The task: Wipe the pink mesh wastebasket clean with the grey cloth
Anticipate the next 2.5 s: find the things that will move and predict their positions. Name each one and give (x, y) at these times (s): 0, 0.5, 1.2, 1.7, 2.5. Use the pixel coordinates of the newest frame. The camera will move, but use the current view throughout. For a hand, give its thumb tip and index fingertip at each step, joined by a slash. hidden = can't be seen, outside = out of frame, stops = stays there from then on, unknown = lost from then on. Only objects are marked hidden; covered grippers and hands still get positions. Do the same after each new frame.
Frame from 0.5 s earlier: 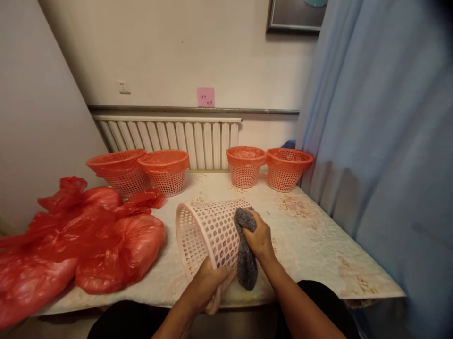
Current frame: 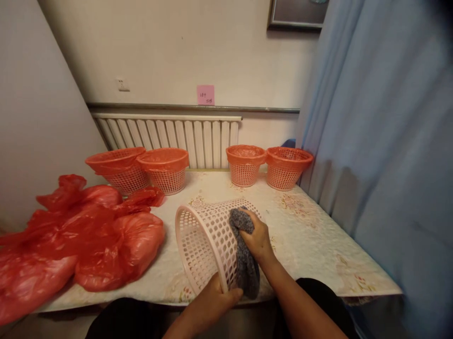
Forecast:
pink mesh wastebasket: (214, 243) (219, 244) (223, 240) (208, 235) (231, 230)
grey cloth: (245, 252) (249, 242) (273, 236) (254, 243) (271, 230)
left hand: (241, 291)/(241, 260) (191, 222)/(191, 202) (186, 220)/(179, 229) (175, 221)/(170, 212) (210, 233)/(211, 233)
right hand: (244, 230)/(240, 209) (250, 220)/(251, 205) (268, 211)/(268, 209) (249, 220)/(248, 209) (278, 208)/(279, 198)

